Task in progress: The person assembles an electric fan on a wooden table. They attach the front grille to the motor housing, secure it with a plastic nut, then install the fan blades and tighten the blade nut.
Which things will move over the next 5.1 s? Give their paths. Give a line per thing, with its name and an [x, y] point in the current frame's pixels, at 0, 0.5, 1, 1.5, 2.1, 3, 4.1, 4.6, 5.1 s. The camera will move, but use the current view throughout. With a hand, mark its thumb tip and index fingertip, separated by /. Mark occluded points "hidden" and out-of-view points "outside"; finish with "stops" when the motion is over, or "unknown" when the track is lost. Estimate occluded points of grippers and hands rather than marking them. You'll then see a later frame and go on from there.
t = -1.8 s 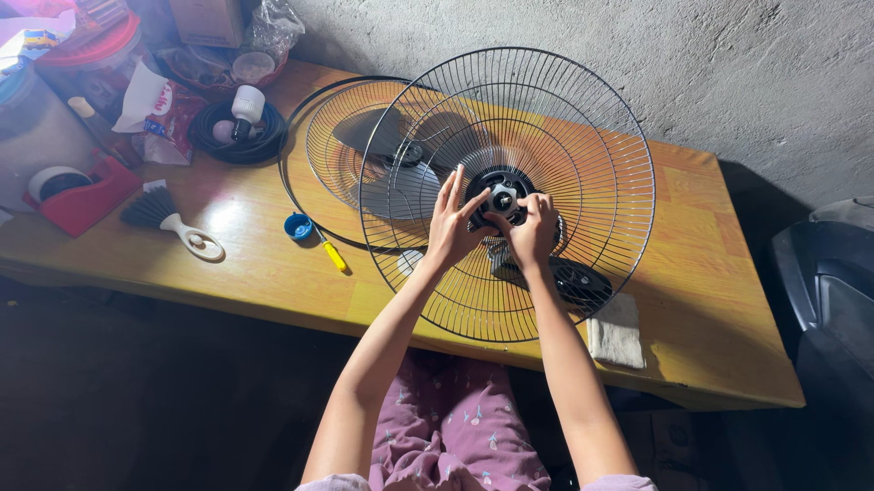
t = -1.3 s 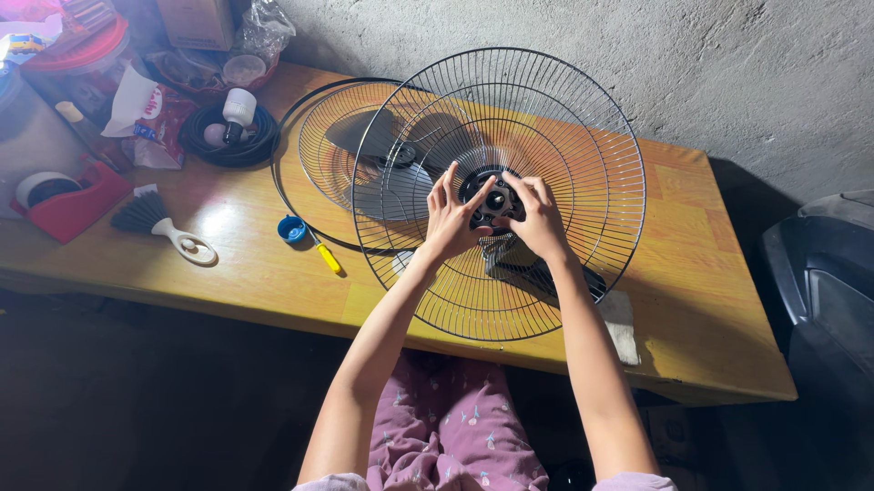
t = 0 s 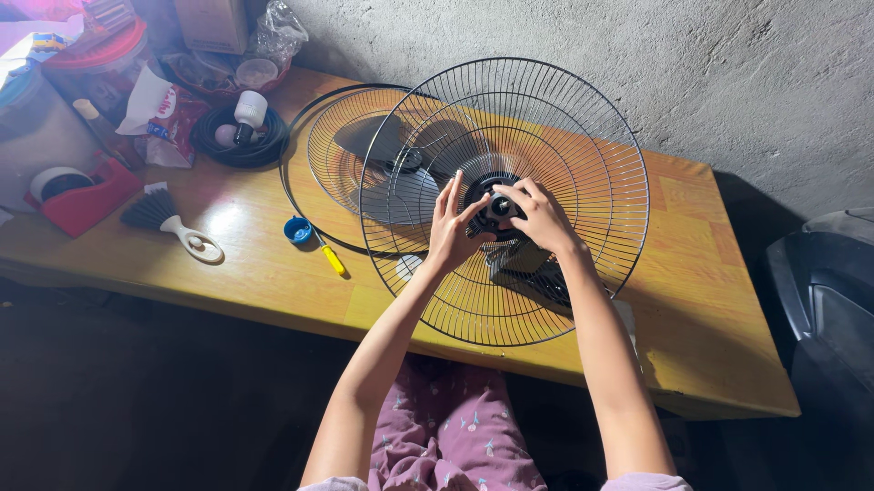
right hand: [509, 221]/[497, 187] [480, 219]/[509, 195] [478, 212]/[515, 203] [496, 228]/[502, 190] [488, 221]/[508, 192] [485, 226]/[505, 195] [483, 229]/[518, 189] [485, 223]/[509, 198] [488, 222]/[512, 197]

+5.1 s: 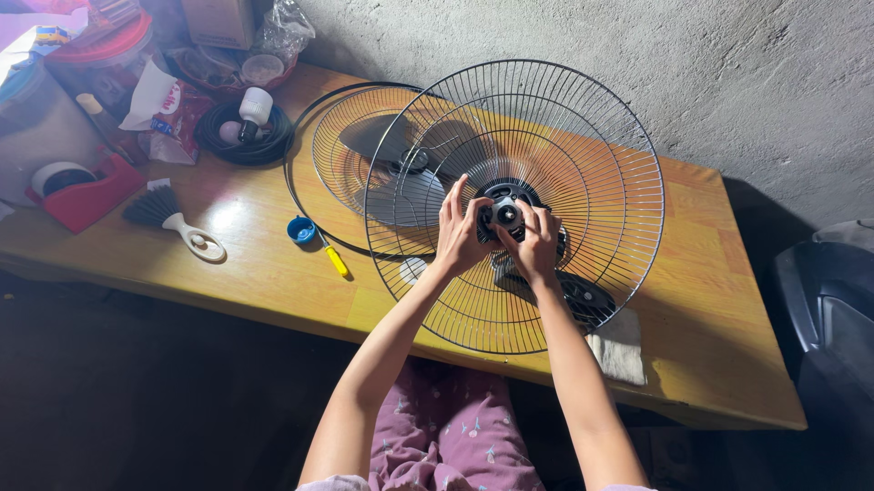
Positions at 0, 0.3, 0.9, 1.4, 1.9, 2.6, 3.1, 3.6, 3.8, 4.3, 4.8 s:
black wire rear fan grille: [513, 206] [515, 206] [517, 203] [531, 201] [527, 192] [525, 190] [527, 190] [529, 189] [529, 191] [524, 196] [521, 196]
black fan motor body and base: [567, 289] [567, 289] [573, 317] [588, 333] [585, 313] [567, 324] [573, 300] [570, 288] [569, 291] [579, 286] [548, 267]
grey plastic grille lock nut: [507, 214] [508, 214] [511, 205] [523, 202] [522, 194] [515, 192] [519, 191] [520, 191] [518, 192] stops
left hand: [499, 244]/[488, 200] [501, 244]/[492, 200] [442, 215]/[412, 181] [414, 215]/[384, 174] [415, 212]/[383, 171] [417, 210]/[379, 174] [422, 203]/[381, 169] [428, 200]/[390, 166] [489, 221]/[469, 174] [515, 217]/[513, 186] [504, 211]/[513, 185]
right hand: [494, 226]/[519, 201] [498, 228]/[522, 200] [497, 221]/[526, 198] [510, 216]/[539, 195] [522, 246]/[550, 211] [516, 193]/[523, 181] [521, 193]/[526, 185] [523, 194]/[528, 183] [523, 192]/[528, 182] [515, 207]/[529, 181] [525, 211]/[524, 184]

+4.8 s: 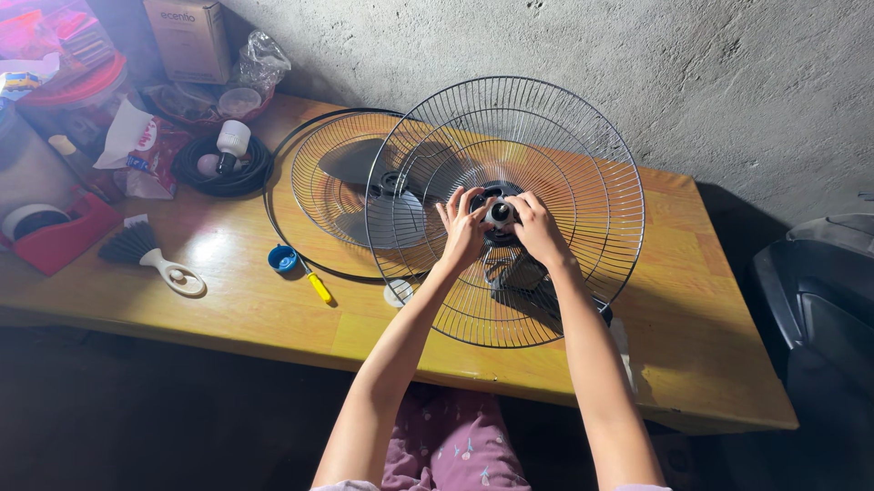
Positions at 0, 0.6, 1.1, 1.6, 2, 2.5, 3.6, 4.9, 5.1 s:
black wire rear fan grille: [504, 211] [501, 219] [497, 217] [496, 219] [494, 220] [506, 212] [531, 218] [529, 240] [527, 238]
black fan motor body and base: [530, 288] [536, 290] [534, 292] [538, 291] [542, 290] [550, 283] [576, 247] [600, 250] [600, 250]
grey plastic grille lock nut: [500, 213] [500, 218] [497, 220] [494, 225] [494, 224] [508, 213] [524, 230] [521, 249] [519, 244]
left hand: [488, 226]/[495, 201] [493, 232]/[496, 205] [496, 239]/[491, 208] [502, 245]/[489, 212] [506, 238]/[489, 209] [519, 226]/[503, 196] [533, 244]/[515, 216] [531, 264]/[512, 235] [528, 261]/[510, 232]
right hand: [509, 226]/[506, 199] [538, 228]/[564, 199] [525, 245]/[558, 205] [559, 230]/[589, 202] [625, 231]/[637, 191] [639, 230]/[650, 188] [624, 225]/[624, 213] [534, 276]/[547, 254] [534, 276]/[547, 253]

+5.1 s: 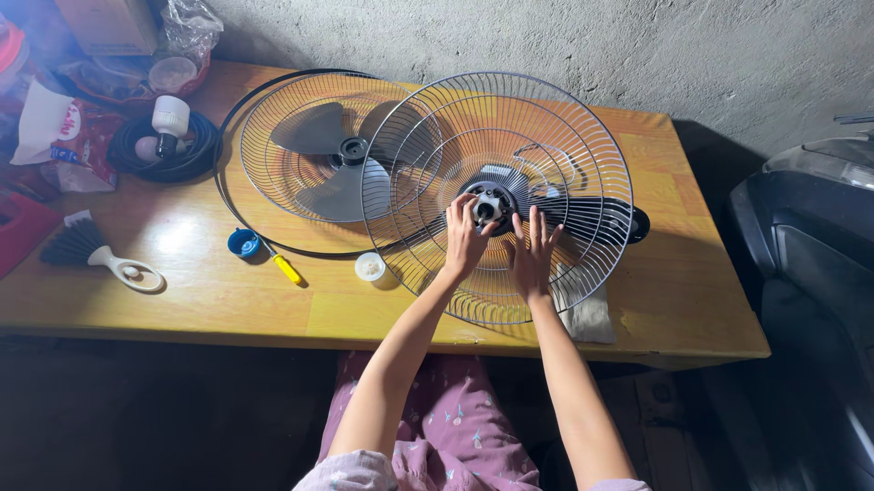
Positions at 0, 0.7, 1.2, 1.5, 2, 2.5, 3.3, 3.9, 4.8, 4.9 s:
black wire rear fan grille: [497, 199] [487, 193] [486, 195] [484, 196] [482, 196] [481, 193] [479, 194] [481, 202] stops
grey plastic grille lock nut: [486, 209] [476, 202] [475, 203] [472, 205] [470, 205] [469, 201] [460, 204] stops
left hand: [497, 225]/[476, 196] [489, 216]/[465, 191] [486, 223]/[464, 193] [481, 223]/[461, 194] [481, 224]/[460, 194] [481, 224]/[460, 190] [461, 223]/[446, 192] [322, 203]/[310, 181] [298, 169]/[279, 153] [289, 162]/[272, 149]
right hand: [505, 240]/[516, 215] [500, 231]/[507, 207] [500, 231]/[508, 208] [498, 232]/[509, 208] [498, 232]/[510, 207] [492, 232]/[503, 208] [474, 234]/[475, 215] [337, 196]/[327, 174] [337, 147]/[338, 141] [328, 138]/[327, 129]

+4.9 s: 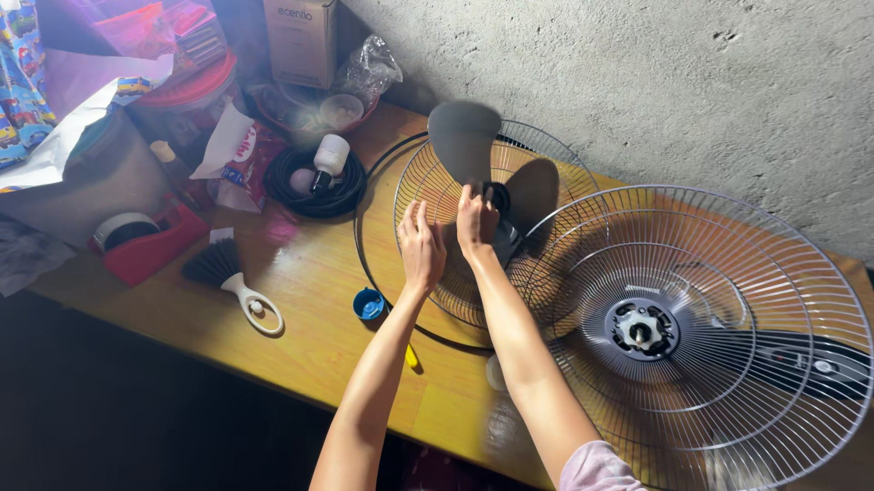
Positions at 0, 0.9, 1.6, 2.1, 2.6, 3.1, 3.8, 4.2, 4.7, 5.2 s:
grey three-blade fan propeller: [493, 199] [615, 285] [662, 334] [716, 330] [711, 343] [694, 335] [663, 352] [649, 335] stops
left hand: [436, 221]/[421, 203] [604, 318]/[596, 283] [660, 346]/[660, 326] [713, 352]/[715, 331] [695, 357]/[701, 344] [665, 349]/[670, 332] [517, 290]/[533, 281] [517, 290]/[520, 267] [638, 375]/[631, 314] [642, 373]/[637, 310]
right hand: [470, 195]/[471, 186] [667, 305]/[667, 296] [677, 368]/[677, 342] [707, 357]/[720, 336] [720, 379]/[736, 347] [725, 356]/[714, 319] [672, 379]/[661, 326] [654, 368]/[648, 320] [659, 358]/[648, 311] [652, 362]/[652, 314]

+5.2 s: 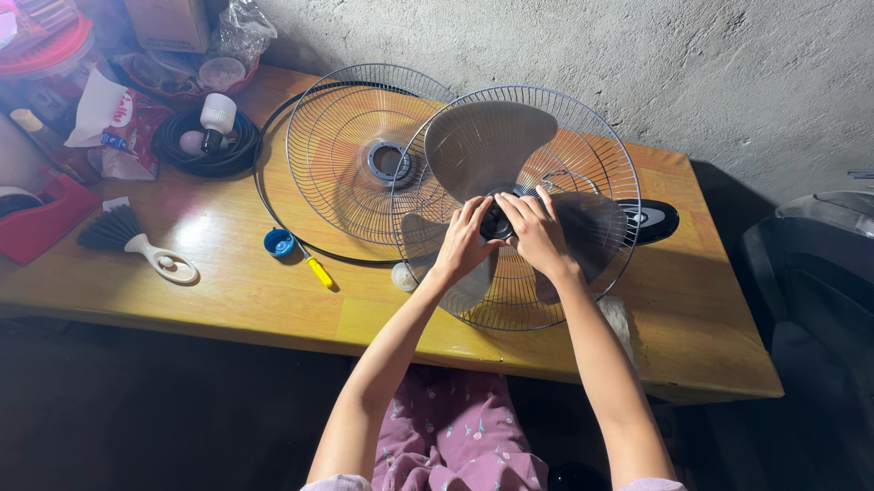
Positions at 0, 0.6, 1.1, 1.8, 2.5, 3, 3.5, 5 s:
white round blade nut: [403, 277] [403, 277] [403, 277] [403, 277] [403, 277] [403, 277] [403, 277] [383, 287]
left hand: [503, 247]/[488, 196] [494, 246]/[496, 194] [494, 245]/[498, 194] [494, 244]/[496, 196] [497, 241]/[497, 193] [495, 242]/[495, 197] [478, 257]/[475, 236] [367, 277]/[365, 271]
right hand: [509, 238]/[498, 196] [527, 219]/[521, 205] [529, 216]/[520, 208] [528, 215]/[519, 209] [518, 217]/[514, 202] [511, 225]/[509, 209] [505, 235]/[507, 218] [386, 283]/[386, 278]

